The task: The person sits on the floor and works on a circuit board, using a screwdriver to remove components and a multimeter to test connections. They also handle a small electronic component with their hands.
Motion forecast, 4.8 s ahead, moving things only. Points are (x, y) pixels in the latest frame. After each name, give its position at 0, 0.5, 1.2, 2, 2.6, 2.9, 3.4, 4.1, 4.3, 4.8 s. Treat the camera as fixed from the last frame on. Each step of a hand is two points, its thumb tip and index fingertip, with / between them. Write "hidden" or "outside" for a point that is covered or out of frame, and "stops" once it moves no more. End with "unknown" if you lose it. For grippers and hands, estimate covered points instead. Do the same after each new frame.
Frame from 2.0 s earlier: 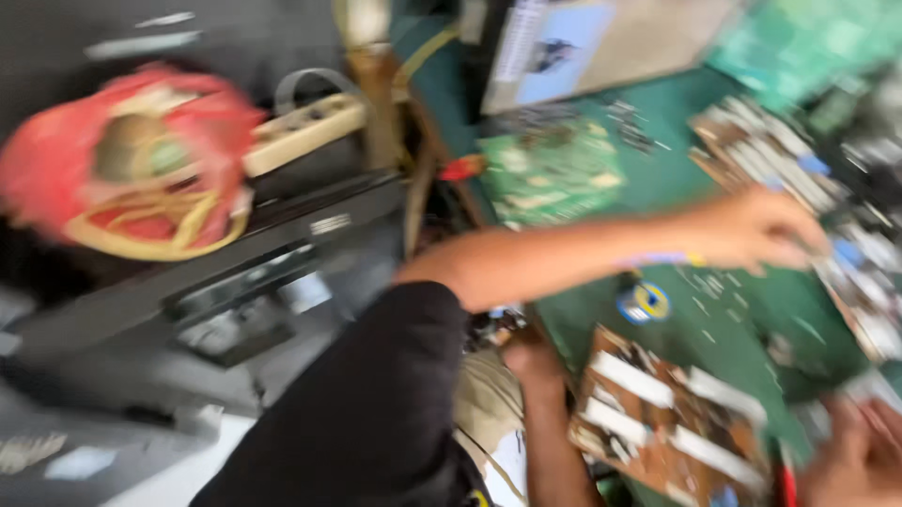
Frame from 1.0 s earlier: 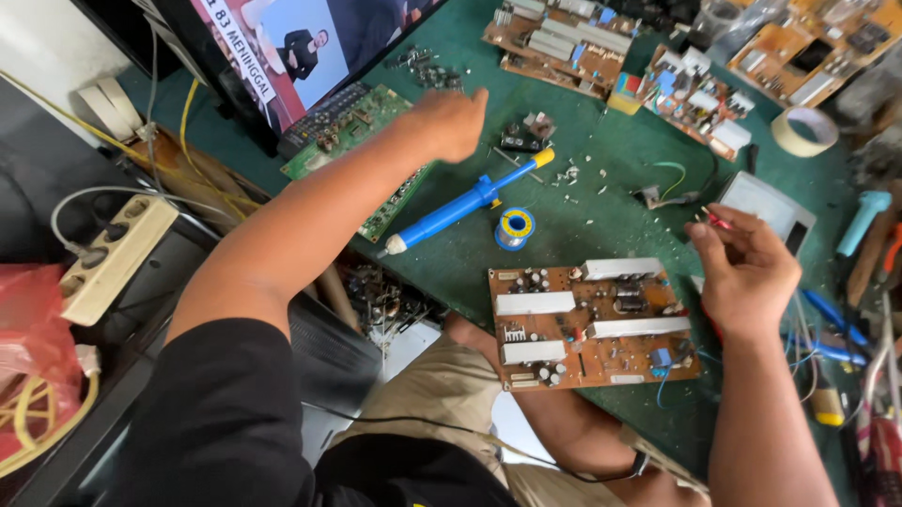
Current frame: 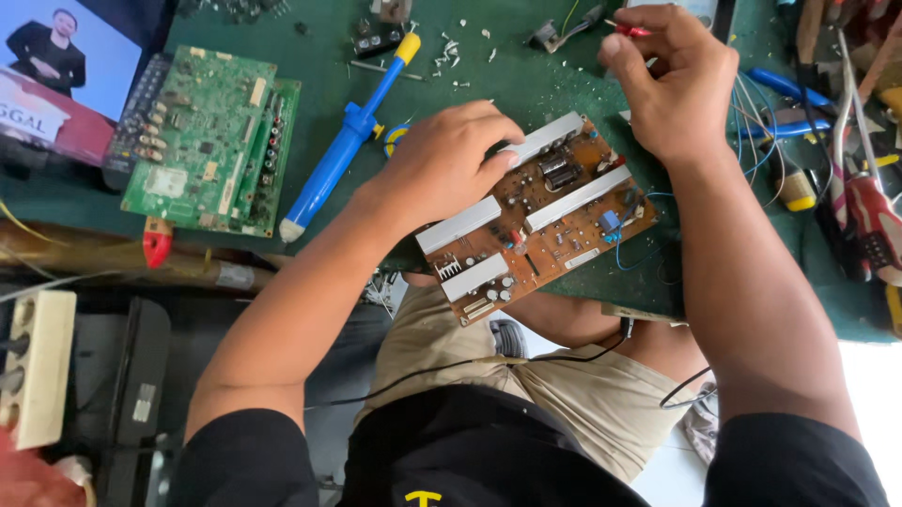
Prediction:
brown circuit board with silver heat sinks: (536, 221) (519, 233) (540, 199) (492, 221) (515, 235) (516, 239) (518, 238) (528, 238) stops
long screwdriver with black and yellow handle: (877, 218) (877, 218) outside outside (893, 209) (866, 215) outside (682, 353) stops
red multimeter probe: (633, 30) (622, 60) (609, 98) stops
left hand: (510, 161)/(518, 152) (545, 163)/(538, 136) (542, 164)/(545, 129) (529, 160)/(531, 142) (542, 168)/(532, 159) (537, 171)/(534, 149) (519, 167)/(508, 177) (527, 161)/(488, 159) (520, 159)/(485, 147) (522, 161)/(487, 147)
right hand: (613, 45)/(622, 29) (607, 72)/(613, 73) outside outside (901, 234)/outside (865, 300)/outside outside (697, 437)/(708, 401) (693, 434)/(708, 402) (695, 430)/(704, 401)

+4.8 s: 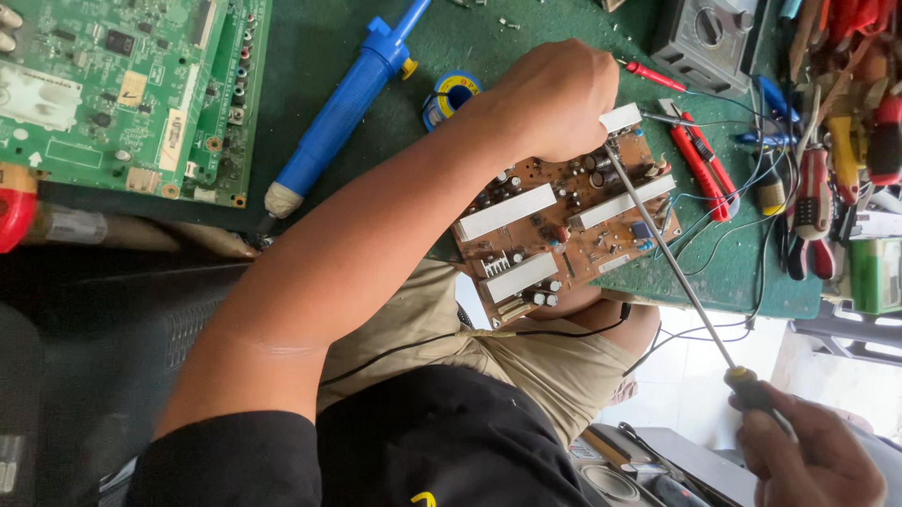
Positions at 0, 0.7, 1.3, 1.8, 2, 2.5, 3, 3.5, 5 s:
brown circuit board with silver heat sinks: (564, 218) (595, 214) (539, 199) (582, 218) (586, 221) (585, 220) (574, 219) (578, 223) (590, 209)
long screwdriver with black and yellow handle: (719, 345) (804, 357) (737, 337) (730, 311) (736, 308) (756, 311) (747, 304) (901, 195) hidden
left hand: (582, 133)/(569, 115) (639, 136)/(639, 135) (581, 142)/(570, 123) (596, 146)/(634, 128) (603, 147)/(627, 146) (609, 146)/(620, 152) (608, 155)/(620, 153) (612, 155)/(619, 155) (620, 139)/(611, 146)
right hand: (752, 418)/(752, 390) (818, 391)/(821, 404) (748, 394)/(733, 402) (737, 325)/(734, 337) (721, 319)/(723, 309) (707, 285)/(738, 290) (693, 257)/(698, 270) (877, 206)/(872, 214) (639, 126)/(643, 118)

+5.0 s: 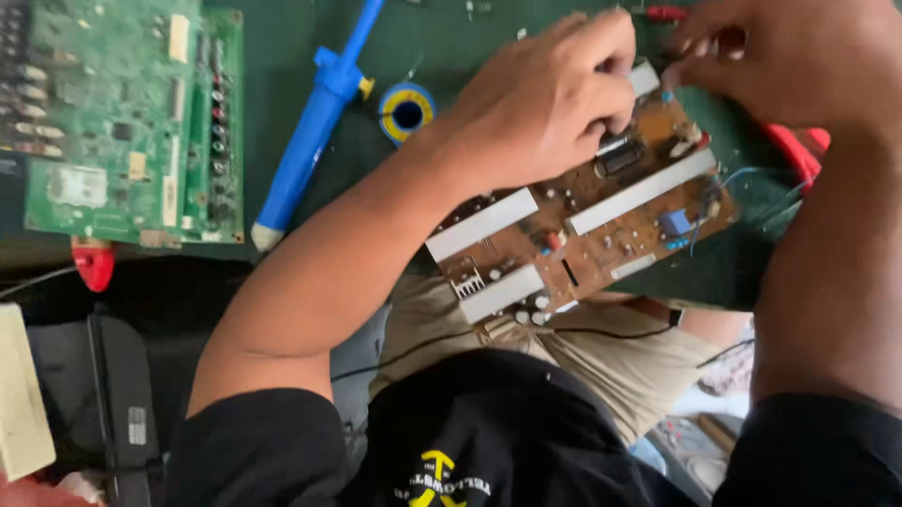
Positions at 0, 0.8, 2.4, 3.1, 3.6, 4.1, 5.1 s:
brown circuit board with silver heat sinks: (578, 204) (591, 196) (568, 226) (574, 225) (555, 232) (554, 236) (574, 223)
left hand: (610, 114)/(594, 127) (600, 119)/(598, 127) (617, 137)/(611, 146) (563, 152)/(597, 104) (557, 148)/(544, 133) (578, 150)/(566, 121) (610, 140)/(590, 151)
right hand: (668, 82)/(679, 68) (686, 68)/(686, 41) unknown

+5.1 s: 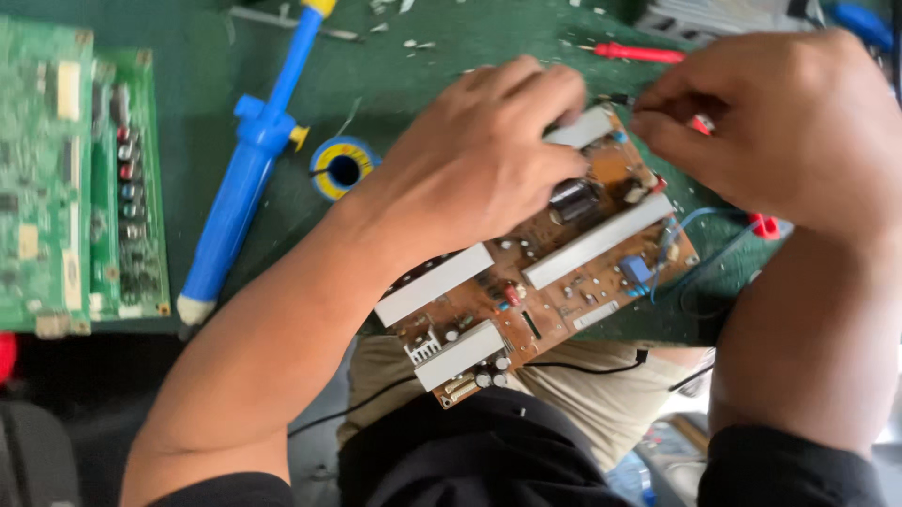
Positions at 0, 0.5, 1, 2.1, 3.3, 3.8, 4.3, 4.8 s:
brown circuit board with silver heat sinks: (533, 256) (569, 255) (562, 265) (534, 278) (504, 279) (510, 279) stops
needle-nose pliers with red and black handles: hidden hidden hidden hidden outside (705, 222) (610, 180) (630, 183)
left hand: (564, 169)/(545, 181) (571, 176)/(580, 177) (562, 183)/(590, 179) (548, 194)/(565, 144) (491, 214)/(512, 187) (494, 211)/(539, 160) (502, 197)/(493, 183) (499, 184)/(478, 177)

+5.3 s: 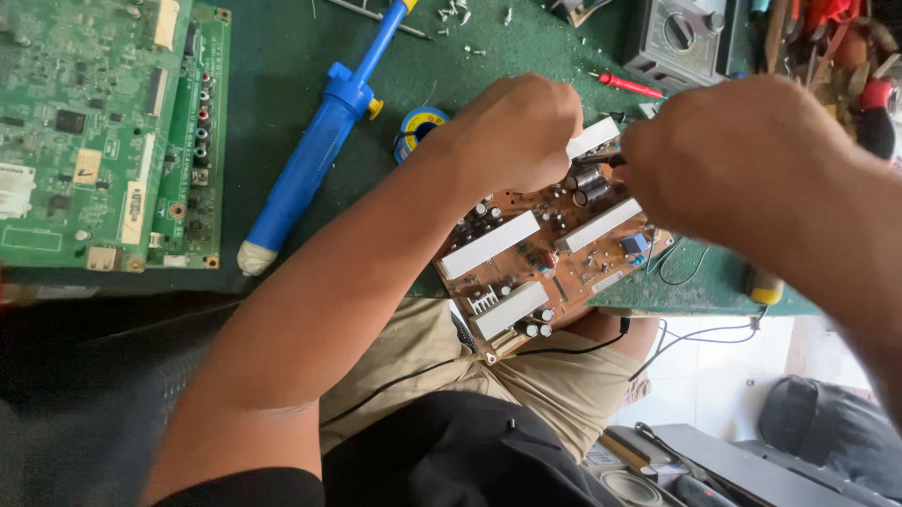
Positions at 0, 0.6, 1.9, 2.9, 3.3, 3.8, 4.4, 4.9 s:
brown circuit board with silver heat sinks: (550, 239) (550, 234) (553, 231) (558, 227) (562, 230) (579, 230) (663, 162) (700, 152)
needle-nose pliers with red and black handles: (617, 155) (673, 149) (674, 154) (723, 133) (799, 215) (858, 209) (829, 226) (845, 222)
left hand: (540, 156)/(531, 148) (552, 157)/(563, 143) (547, 154)/(537, 148) (560, 155)/(546, 149) (573, 166)/(568, 147) (589, 163)/(592, 137) (647, 99)/(650, 57) (669, 87)/(676, 41)
right hand: (649, 168)/(680, 171) (673, 162)/(736, 170) (669, 170)/(746, 175) (723, 156)/(765, 157) (811, 231)/(817, 245) (823, 238)/(854, 233) (825, 237)/(806, 228) (856, 238)/(836, 236)

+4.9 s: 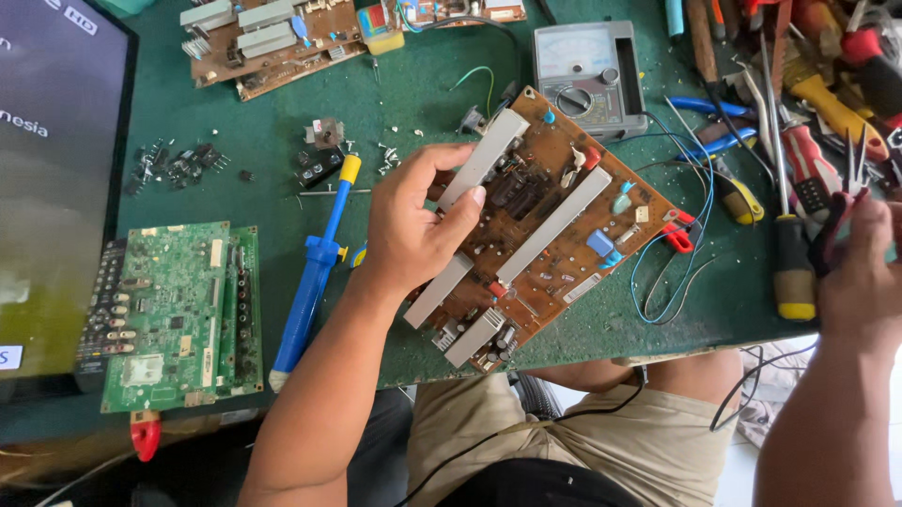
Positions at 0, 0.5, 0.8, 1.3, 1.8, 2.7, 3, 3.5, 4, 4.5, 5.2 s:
brown circuit board with silver heat sinks: (533, 228) (541, 198) (460, 187) (461, 214) (482, 230) (493, 238) (489, 240) (560, 196) (355, 162) (348, 123) (545, 238)
needle-nose pliers with red and black handles: (850, 204) (830, 218) stops
left hand: (476, 197)/(471, 164) (462, 174)/(451, 131) (363, 146)/(427, 127) (362, 162)/(435, 106) (362, 174)/(461, 108) (367, 180)/(456, 128) (365, 182)/(455, 130) (437, 173)/(431, 103) (261, 142)/(257, 143) (203, 155)/(200, 128) (465, 190)/(478, 131)
right hand: (881, 216)/(868, 218) (530, 325)/(571, 267) (548, 286)/(497, 263) (516, 296)/(478, 308) (523, 309)/(498, 318) (535, 311)/(518, 324) (535, 311)/(518, 325) (576, 314)/(603, 229) (536, 297)/(544, 292) (409, 179)/(422, 178) (718, 285)/(722, 277)

